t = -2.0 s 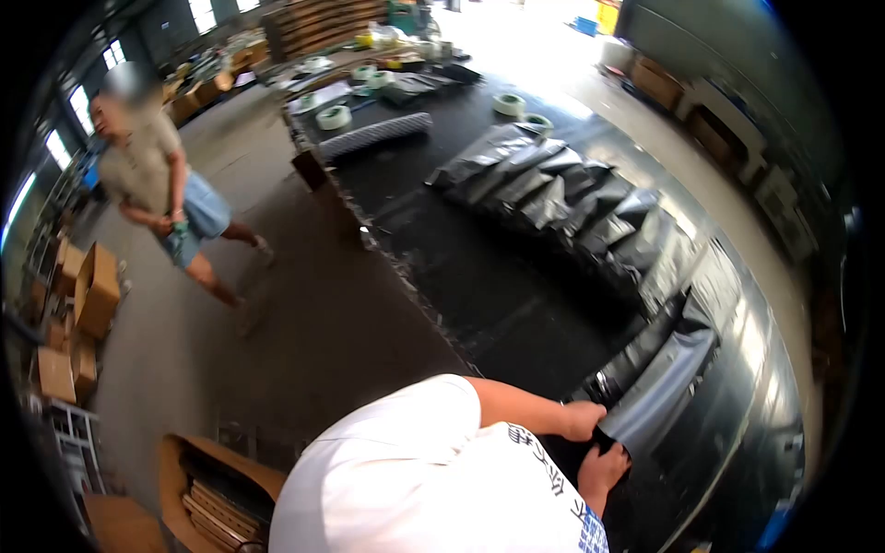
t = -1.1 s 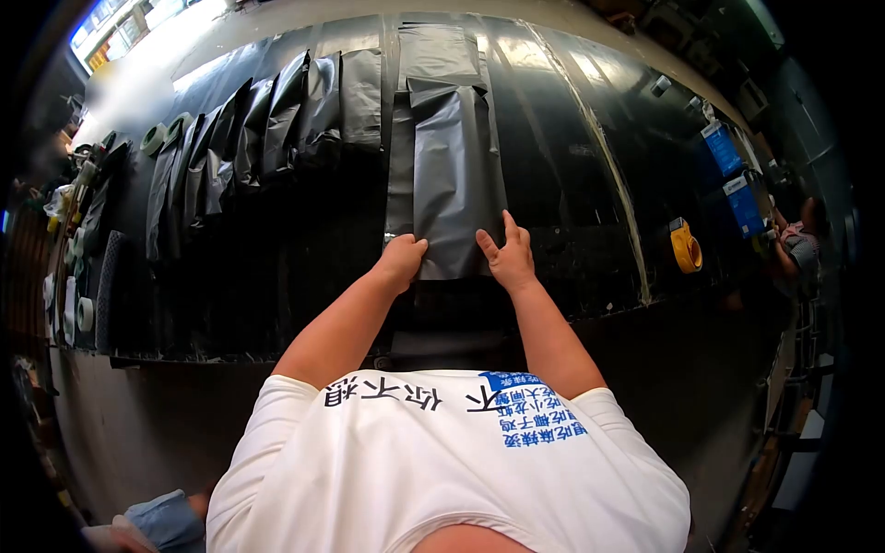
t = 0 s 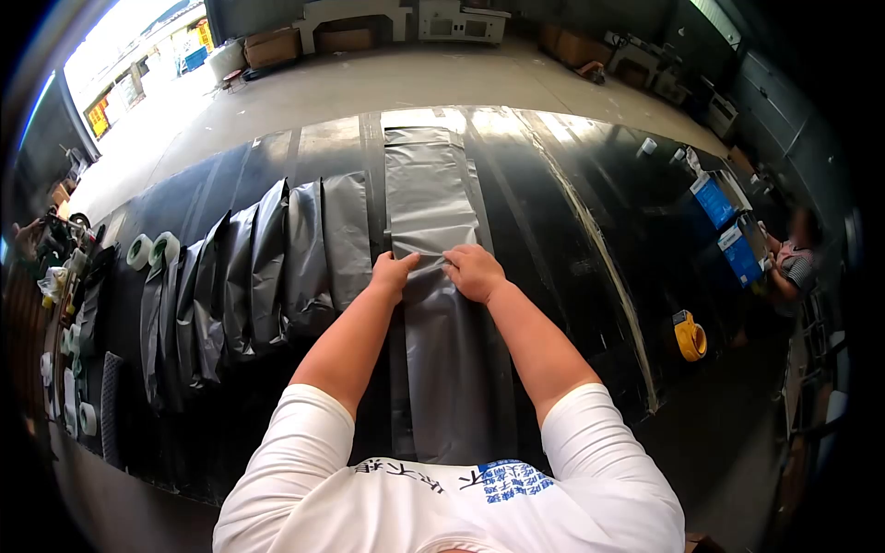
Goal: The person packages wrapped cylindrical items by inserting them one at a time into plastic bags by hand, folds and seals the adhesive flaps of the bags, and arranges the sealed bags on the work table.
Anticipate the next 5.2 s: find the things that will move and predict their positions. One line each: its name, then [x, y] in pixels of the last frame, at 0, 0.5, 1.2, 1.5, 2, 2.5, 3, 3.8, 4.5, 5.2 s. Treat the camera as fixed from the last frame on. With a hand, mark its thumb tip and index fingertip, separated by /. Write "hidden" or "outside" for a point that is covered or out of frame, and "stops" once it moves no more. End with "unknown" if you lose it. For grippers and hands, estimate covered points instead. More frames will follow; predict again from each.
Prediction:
gray plastic mailer bag: [442, 297] [446, 290] [430, 291] [438, 324] [450, 332] [453, 375] [462, 390] [454, 391] stops
left hand: [417, 255]/[405, 255] [419, 209]/[418, 206] [415, 269]/[433, 260] [412, 246]/[414, 242] [399, 256]/[415, 239] [407, 405]/[419, 343] [437, 456]/[447, 430] [421, 456]/[440, 432] [398, 485]/[430, 461] [417, 486]/[438, 461]
right hand: [445, 267]/[447, 258] [468, 239]/[479, 233] [488, 269]/[481, 241] [486, 333]/[485, 322] [491, 361]/[485, 355] [502, 407]/[494, 404] [533, 402]/[530, 360] [515, 402]/[511, 381] [499, 447]/[495, 431] [425, 507]/[425, 502]

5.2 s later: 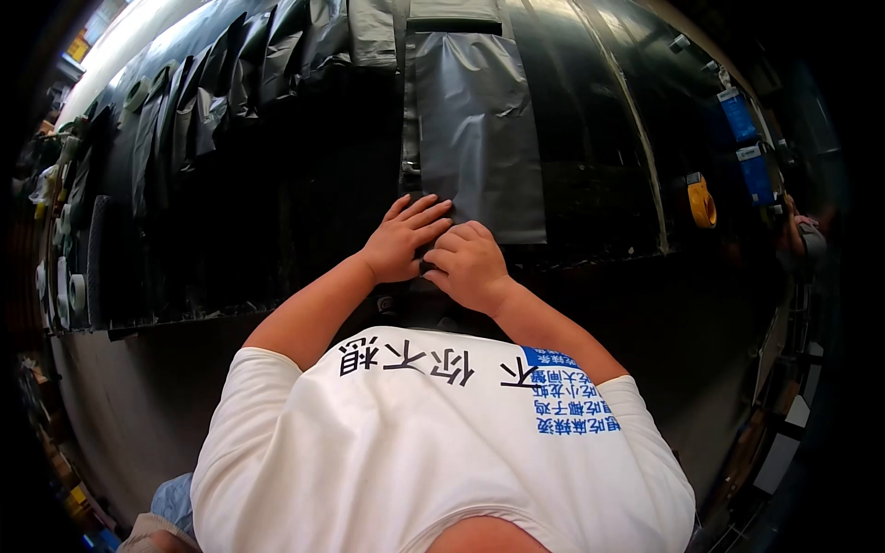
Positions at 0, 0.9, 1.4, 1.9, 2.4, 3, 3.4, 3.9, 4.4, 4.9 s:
gray plastic mailer bag: [477, 135] [481, 139] [498, 139] [480, 136] [479, 121] [472, 109] [472, 103] [381, 75] [80, 166] [121, 150]
left hand: [423, 257]/[450, 221] [413, 245]/[446, 224] [422, 244]/[466, 230] [429, 256]/[463, 243] [433, 202]/[427, 224] [481, 228]/[471, 180] [473, 224]/[458, 184] [386, 217]/[360, 160] [120, 205]/[92, 188] [100, 266]/[90, 253]
right hand: [432, 274]/[433, 265] [561, 388]/[563, 381] [553, 243]/[538, 223] [529, 248]/[518, 244] [525, 203]/[527, 225] [521, 208]/[520, 197] [524, 175]/[527, 164] [427, 144]/[403, 134] [117, 167]/[133, 165] [184, 202]/[181, 183]

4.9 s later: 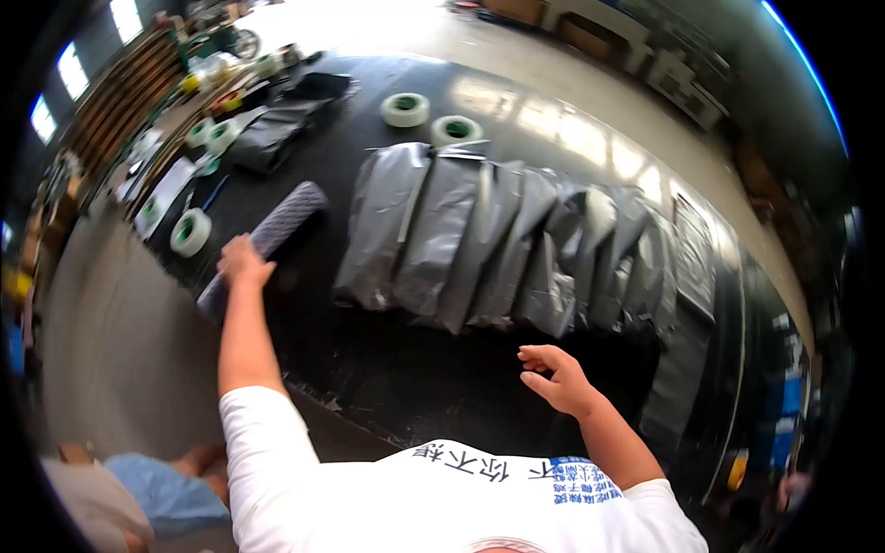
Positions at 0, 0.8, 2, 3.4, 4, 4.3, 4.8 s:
wrapped gray patterned roll: [263, 246] [493, 294] [665, 468] [659, 452] hidden hidden hidden
gray plastic mailer bag: [684, 353] [684, 353] [681, 356] [683, 393] [679, 406] [673, 404] [666, 397]
left hand: [278, 279]/[266, 243] [523, 386]/[525, 349] [665, 405]/[663, 401] [648, 453]/[666, 413] [634, 492]/[648, 452] [631, 489]/[644, 449] [656, 442]/[649, 437]
right hand: [523, 378]/[522, 350] [645, 450]/[665, 443] [653, 515]/[677, 488] [664, 466]/[709, 446] [671, 465]/[697, 450] [669, 464]/[690, 443] [672, 448]/[668, 440]

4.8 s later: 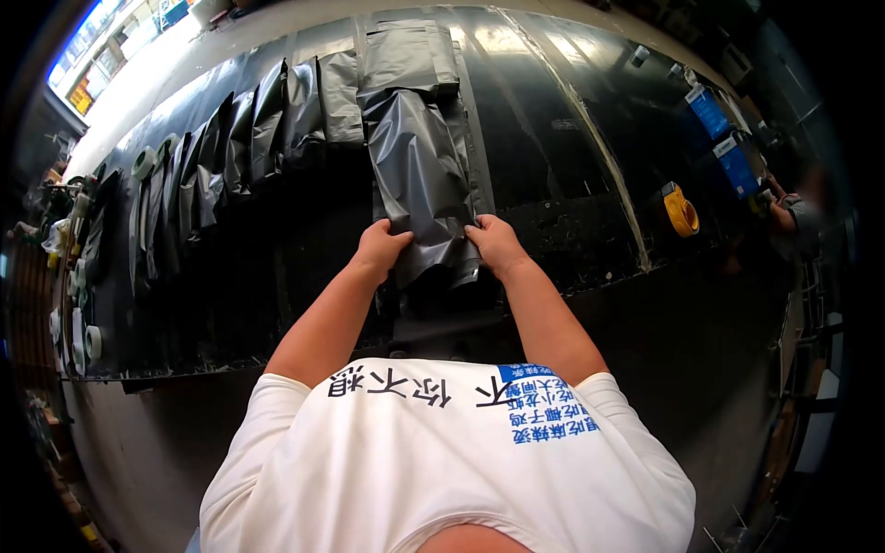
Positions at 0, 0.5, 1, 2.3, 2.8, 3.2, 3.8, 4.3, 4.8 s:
gray plastic mailer bag: [422, 182] [428, 187] [419, 163] [415, 124] [418, 128] [417, 123] [419, 133] [427, 141] [427, 154]
left hand: [413, 233]/[408, 233] [420, 255]/[414, 251] [392, 130]/[374, 136] [375, 73]/[375, 65] [382, 107]/[376, 90] [371, 93]/[380, 84] [388, 106]/[391, 80] [398, 191]/[416, 163] [396, 224]/[424, 192]
right hand: [462, 226]/[464, 221] [481, 255]/[477, 220] [437, 103]/[450, 98] [423, 49]/[419, 46] [436, 57]/[434, 51] [431, 77]/[426, 67] [444, 105]/[444, 104] [469, 166]/[470, 156] [460, 93]/[455, 80]

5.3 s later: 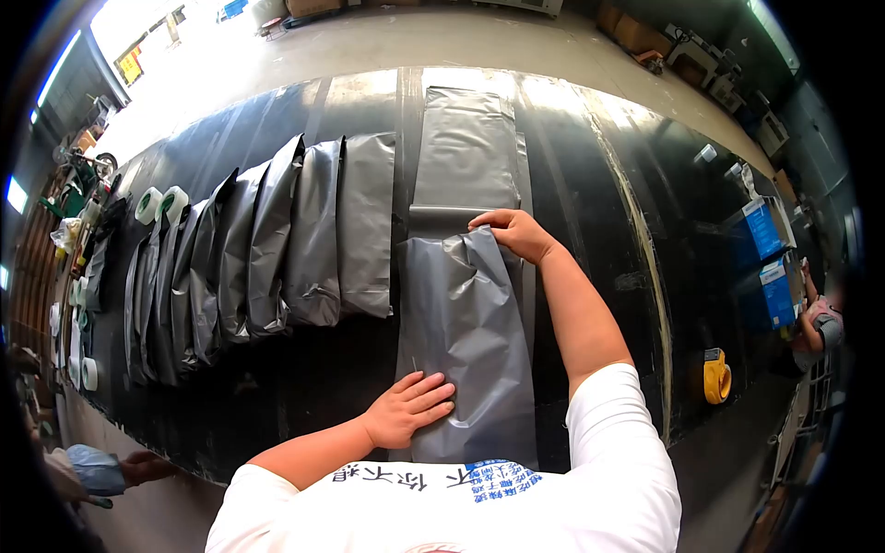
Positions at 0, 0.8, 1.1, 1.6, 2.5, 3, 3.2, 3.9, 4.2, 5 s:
gray plastic mailer bag: [467, 339] [463, 347] [464, 337] [456, 354] [450, 403] [459, 400] [455, 402] [456, 410] [464, 391] [458, 396]
left hand: [417, 425]/[449, 405] [386, 275]/[409, 256] [409, 232]/[420, 229] [416, 316]/[448, 306] [395, 486]/[431, 468] [409, 493]/[431, 465] [416, 496]/[432, 464] [407, 483]/[432, 462] [407, 483]/[432, 462] [406, 488]/[435, 478]
right hand: [485, 234]/[473, 228] [499, 241]/[498, 231] [508, 243]/[503, 237] [491, 324]/[478, 306] [463, 486]/[448, 478] [427, 514]/[426, 508] [418, 517]/[419, 511] outside outside [502, 495]/[490, 497]

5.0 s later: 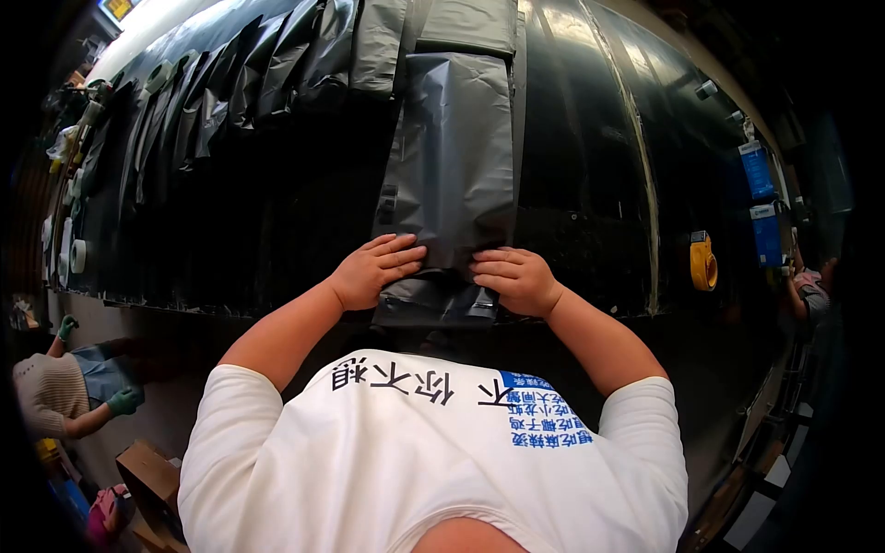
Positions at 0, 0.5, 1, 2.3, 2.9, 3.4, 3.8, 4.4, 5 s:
gray plastic mailer bag: [131, 149] [131, 149] [131, 149] [131, 149] [131, 149] [131, 149] [131, 149] [131, 149] [117, 191]
gray plastic mailer bag: [451, 159] [455, 146] [456, 140] [330, 141] [100, 172] [119, 176] [110, 182] [104, 205] [96, 217]
stack of flat gray mailer bags: [466, 39] [466, 39] [466, 39] [466, 39] [458, 98] [483, 24] [460, 18] [406, 10] [406, 10]
left hand: [388, 283]/[421, 266] [396, 237]/[392, 249] [438, 241]/[432, 199] [317, 252]/[300, 173] [117, 223]/[90, 196] [124, 233]/[106, 196] [131, 225]/[109, 198] [112, 243]/[97, 224] [106, 270]/[100, 242]
right hand: [493, 284]/[480, 279] [494, 234]/[494, 251] [496, 234]/[509, 217] [471, 259]/[519, 251] [496, 203]/[485, 201] outside [436, 81]/[428, 50] [239, 113]/[239, 77] [113, 244]/[116, 209]

